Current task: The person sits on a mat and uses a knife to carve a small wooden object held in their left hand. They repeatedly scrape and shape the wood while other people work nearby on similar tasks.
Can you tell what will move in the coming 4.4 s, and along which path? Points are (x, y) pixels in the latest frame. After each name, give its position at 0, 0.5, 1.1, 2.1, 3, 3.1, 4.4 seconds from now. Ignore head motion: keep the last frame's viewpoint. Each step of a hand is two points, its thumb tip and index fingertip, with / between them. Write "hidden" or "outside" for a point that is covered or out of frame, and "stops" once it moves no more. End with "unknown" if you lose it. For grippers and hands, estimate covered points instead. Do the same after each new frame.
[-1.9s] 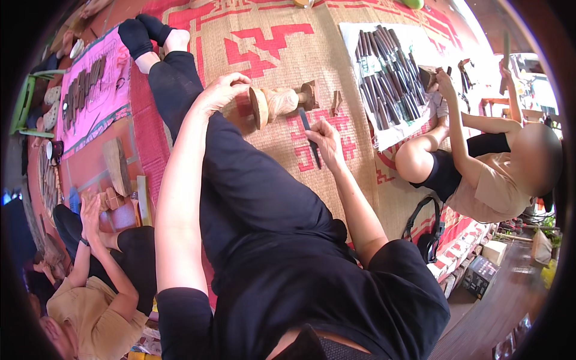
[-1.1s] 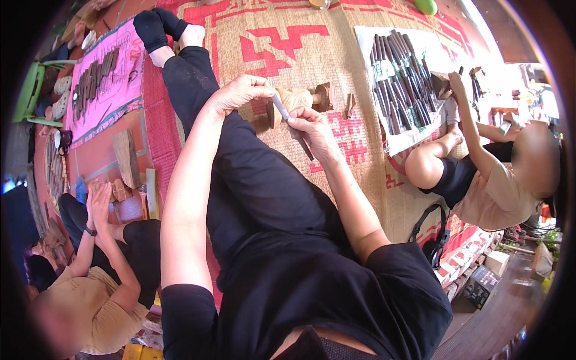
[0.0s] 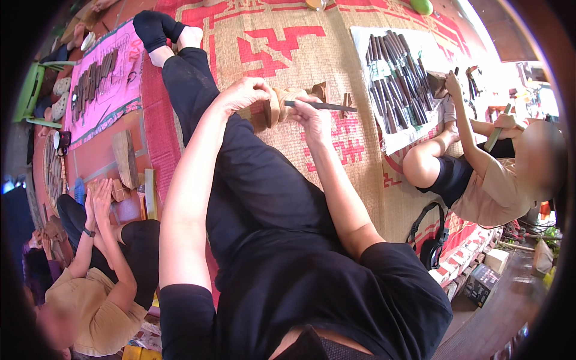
flat metal carving knife: (320, 105) (305, 102) (311, 101) (311, 100) (302, 98) (302, 98) (310, 98)
left hand: (269, 97)/(269, 95) (264, 101)/(269, 90) (266, 100)/(271, 91) (261, 102)/(267, 91) (255, 102)/(266, 91) stops
right hand: (300, 102)/(300, 100) (284, 103)/(289, 103) (289, 104)/(289, 106) (291, 100)/(290, 103) (286, 100)/(285, 103) (286, 100)/(286, 103) (291, 99)/(292, 102)

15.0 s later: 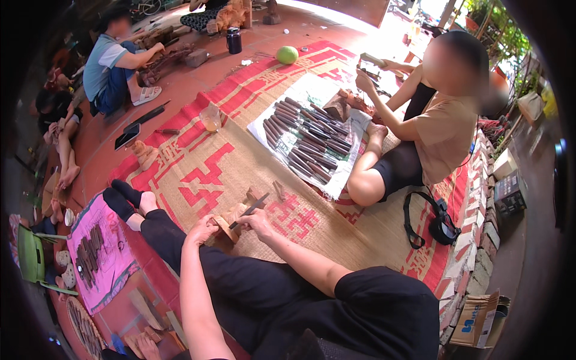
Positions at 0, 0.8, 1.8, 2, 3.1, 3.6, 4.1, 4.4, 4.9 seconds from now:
carved wooden figurine: (234, 218) (235, 215) (233, 217) (234, 216) (238, 218) (239, 216) (238, 214) (240, 212) (253, 213)
flat metal carving knife: (249, 210) (245, 211) (248, 210) (251, 209) (243, 149) (259, 156) (272, 214) (265, 207) (273, 200)
left hand: (219, 228)/(216, 217) (217, 228)/(215, 218) (215, 230)/(213, 220) (215, 229)/(213, 219) (219, 231)/(216, 220) (221, 231)/(218, 219) (233, 234)/(218, 210) (239, 234)/(227, 212) (255, 233)/(247, 217)
right hand: (238, 219)/(241, 220) (235, 220)/(238, 220) (237, 219)/(240, 219) (240, 218)/(243, 218) (238, 148)/(241, 152) (252, 156)/(252, 156) (262, 220)/(261, 221) (257, 211)/(257, 212) (264, 202)/(265, 204)

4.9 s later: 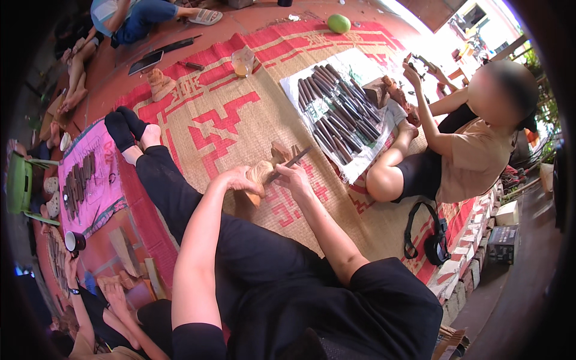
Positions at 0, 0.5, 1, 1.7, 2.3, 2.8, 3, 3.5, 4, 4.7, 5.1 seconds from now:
flat metal carving knife: (288, 165) (285, 156) (274, 146) (284, 160) (268, 161) (271, 158) (265, 157) stops
left hand: (260, 194)/(254, 174) (256, 189)/(242, 160) (251, 187)/(230, 166) (253, 199)/(232, 167) (253, 198)/(236, 172) (252, 196)/(238, 173) (252, 197)/(237, 171) stops
right hand: (278, 165)/(279, 167) (275, 158)/(274, 160) (263, 147)/(266, 147) (271, 165)/(272, 165) (258, 165)/(261, 165) (261, 163)/(265, 161) (257, 162)/(261, 160) stops

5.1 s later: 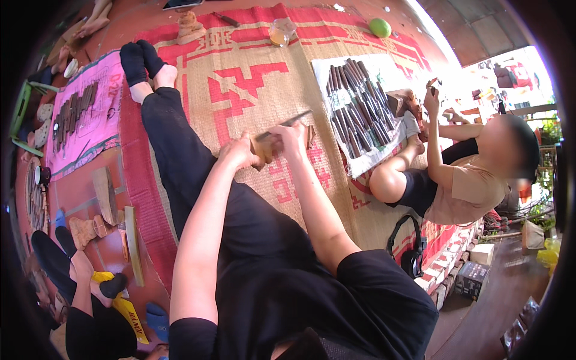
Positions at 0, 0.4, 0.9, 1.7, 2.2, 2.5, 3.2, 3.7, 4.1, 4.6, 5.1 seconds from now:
left hand: (259, 168)/(244, 131) (261, 170)/(243, 132) (260, 170)/(243, 132) (261, 169)/(243, 133) (259, 169)/(243, 133) (260, 168)/(243, 132) (262, 170)/(244, 137) (260, 167)/(245, 139) (258, 157)/(247, 133) stops

